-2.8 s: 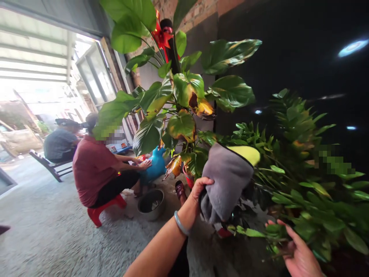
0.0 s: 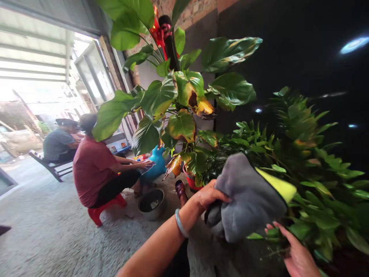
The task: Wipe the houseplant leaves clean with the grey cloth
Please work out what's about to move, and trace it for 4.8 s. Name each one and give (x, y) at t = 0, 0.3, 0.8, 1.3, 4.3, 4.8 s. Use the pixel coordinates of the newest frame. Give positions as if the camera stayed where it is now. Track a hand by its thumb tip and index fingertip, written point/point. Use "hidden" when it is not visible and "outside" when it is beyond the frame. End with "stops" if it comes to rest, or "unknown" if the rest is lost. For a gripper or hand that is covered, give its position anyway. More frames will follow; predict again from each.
grey and yellow cloth: (249, 199) (231, 230) (203, 189) (204, 174) (224, 175) (237, 180)
left hand: (231, 203)/(234, 193) (227, 221)/(228, 213) (199, 189)/(199, 185) (200, 180)/(200, 177) (214, 176)/(218, 177) (221, 184)/(226, 183)

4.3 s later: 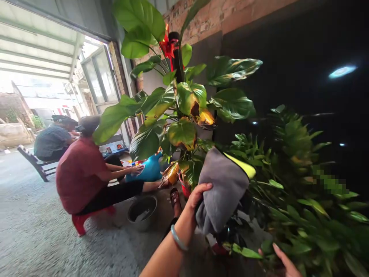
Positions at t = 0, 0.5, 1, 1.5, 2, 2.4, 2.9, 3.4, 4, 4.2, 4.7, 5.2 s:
grey and yellow cloth: (223, 188) (236, 195) (216, 183) (193, 181) (206, 206) (221, 239) (229, 246) (241, 229) (239, 249) (245, 232) (239, 249) (248, 246)
left hand: (213, 188)/(216, 189) (219, 198)/(225, 197) (204, 189)/(209, 189) (185, 181)/(189, 181) (195, 206)/(205, 199) (208, 228)/(213, 223) (220, 238)/(227, 234) (235, 227)/(241, 225) (230, 245)/(237, 236) (226, 224)/(236, 213) (225, 238)/(233, 230) (240, 238)/(248, 238)

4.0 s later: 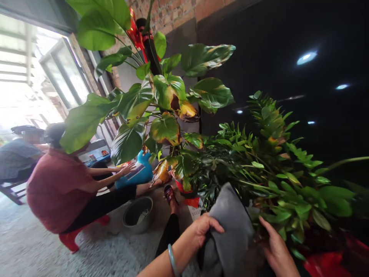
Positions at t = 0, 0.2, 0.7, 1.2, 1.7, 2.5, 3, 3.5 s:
grey and yellow cloth: (229, 229) (232, 213) (229, 229) (237, 225) (205, 227) (231, 254) (230, 236) (254, 176)
left hand: (221, 228)/(227, 218) (215, 210)/(224, 198) (217, 222)/(223, 214) (230, 219)/(237, 217) (191, 224)/(203, 213) (214, 253)/(216, 235) (219, 224)/(218, 223) (190, 193)/(193, 196)
right hand: (257, 220)/(259, 219) (257, 219)/(258, 220) (257, 216)/(262, 221) (254, 222)/(253, 224) (260, 238)/(254, 238) (241, 257)/(231, 245) (232, 250)/(231, 238) (245, 180)/(255, 176)

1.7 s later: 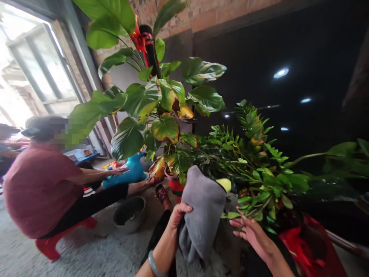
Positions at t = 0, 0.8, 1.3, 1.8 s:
grey and yellow cloth: (202, 212) (223, 230) (221, 218) (241, 167)
left hand: (190, 209)/(200, 201) (210, 230)/(211, 217) (213, 208)/(212, 209) (188, 185)/(190, 189)
right hand: (244, 215)/(240, 218) (231, 231)/(222, 226) (223, 227)/(222, 221) (234, 170)/(241, 167)

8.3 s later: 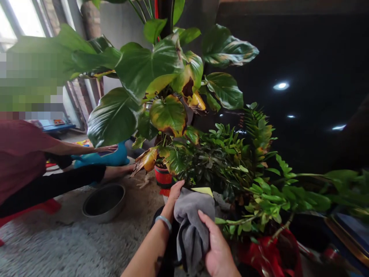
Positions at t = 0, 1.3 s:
grey and yellow cloth: (193, 223) (237, 201)
right hand: (198, 207)/(197, 208) (236, 201)/(235, 200)

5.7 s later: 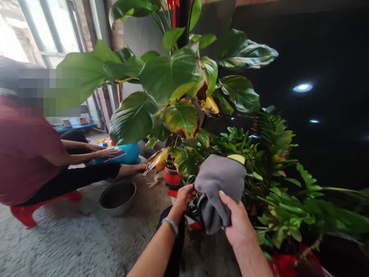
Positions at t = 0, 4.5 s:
grey and yellow cloth: (219, 189) (198, 225)
right hand: (219, 193)/(220, 189) (203, 219)/(201, 221)

